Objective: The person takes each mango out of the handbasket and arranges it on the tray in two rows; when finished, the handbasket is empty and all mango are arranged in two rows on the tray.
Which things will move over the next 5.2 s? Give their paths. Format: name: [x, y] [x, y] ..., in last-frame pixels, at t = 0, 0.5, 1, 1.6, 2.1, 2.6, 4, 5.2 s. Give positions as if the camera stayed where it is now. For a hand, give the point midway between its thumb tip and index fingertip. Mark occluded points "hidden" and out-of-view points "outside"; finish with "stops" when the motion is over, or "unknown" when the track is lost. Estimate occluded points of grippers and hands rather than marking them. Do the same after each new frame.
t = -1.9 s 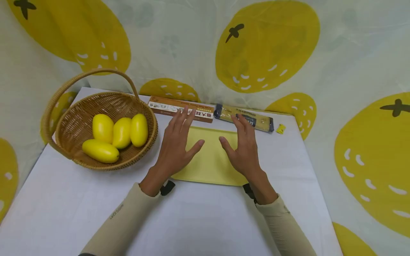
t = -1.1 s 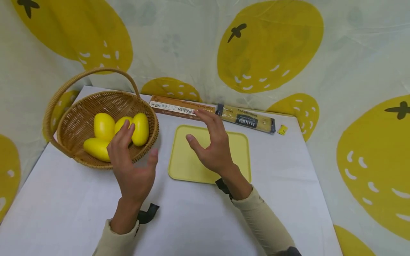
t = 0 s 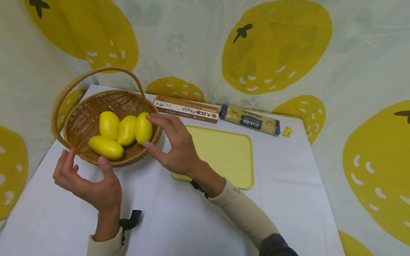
left hand: [88, 154] [92, 153] [98, 153] [102, 155] stops
right hand: [149, 131] [138, 134] [127, 135] [115, 137] [106, 139] [104, 142] [101, 148] [107, 139]

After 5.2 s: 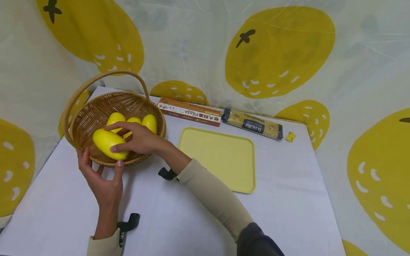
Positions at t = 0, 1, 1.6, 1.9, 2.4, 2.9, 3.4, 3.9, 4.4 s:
yellow mango: [111, 144] [126, 142] [152, 138] [166, 135] [184, 131] [192, 132] [195, 132] stops
right hand: [110, 139] [131, 137] [158, 134] [173, 131] [191, 127] [198, 129] [199, 130] [201, 133] [202, 134]

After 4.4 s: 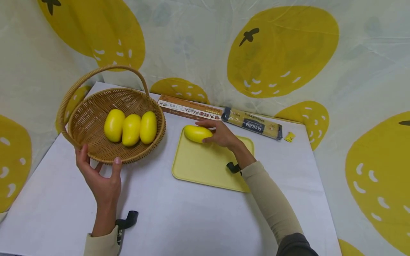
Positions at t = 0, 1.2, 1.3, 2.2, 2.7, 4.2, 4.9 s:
yellow mango: [148, 127] [148, 127] [148, 127] [148, 127] [146, 134] [141, 138] [140, 127]
right hand: [203, 133] [175, 119] [169, 118] [145, 122] [147, 127] [143, 133] [143, 125]

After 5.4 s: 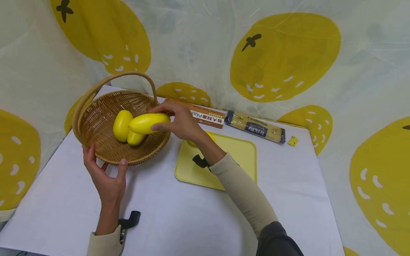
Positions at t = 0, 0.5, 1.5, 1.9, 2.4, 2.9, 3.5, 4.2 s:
yellow mango: [149, 124] [164, 120] [200, 128] [215, 131] [228, 136] [235, 142] [236, 144] [235, 146]
right hand: [153, 120] [170, 117] [208, 125] [223, 130] [236, 136] [242, 140] [242, 142] [242, 145]

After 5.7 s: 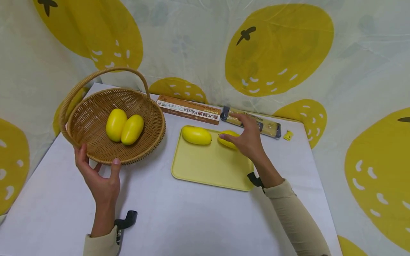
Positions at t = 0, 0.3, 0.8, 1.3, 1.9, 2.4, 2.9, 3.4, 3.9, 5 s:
right hand: [229, 125] [215, 123] [192, 121] [165, 120] [140, 124] [128, 129] [129, 131] [130, 133] [133, 136] [128, 134]

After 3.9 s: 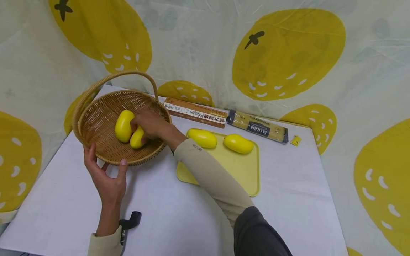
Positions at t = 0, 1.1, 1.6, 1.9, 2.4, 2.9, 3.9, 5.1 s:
yellow mango: [139, 136] [134, 134] [140, 129] [146, 128] [163, 132] [186, 138] [202, 155] [199, 164]
right hand: [140, 137] [135, 135] [139, 130] [145, 128] [163, 131] [185, 137] [203, 155] [203, 162]

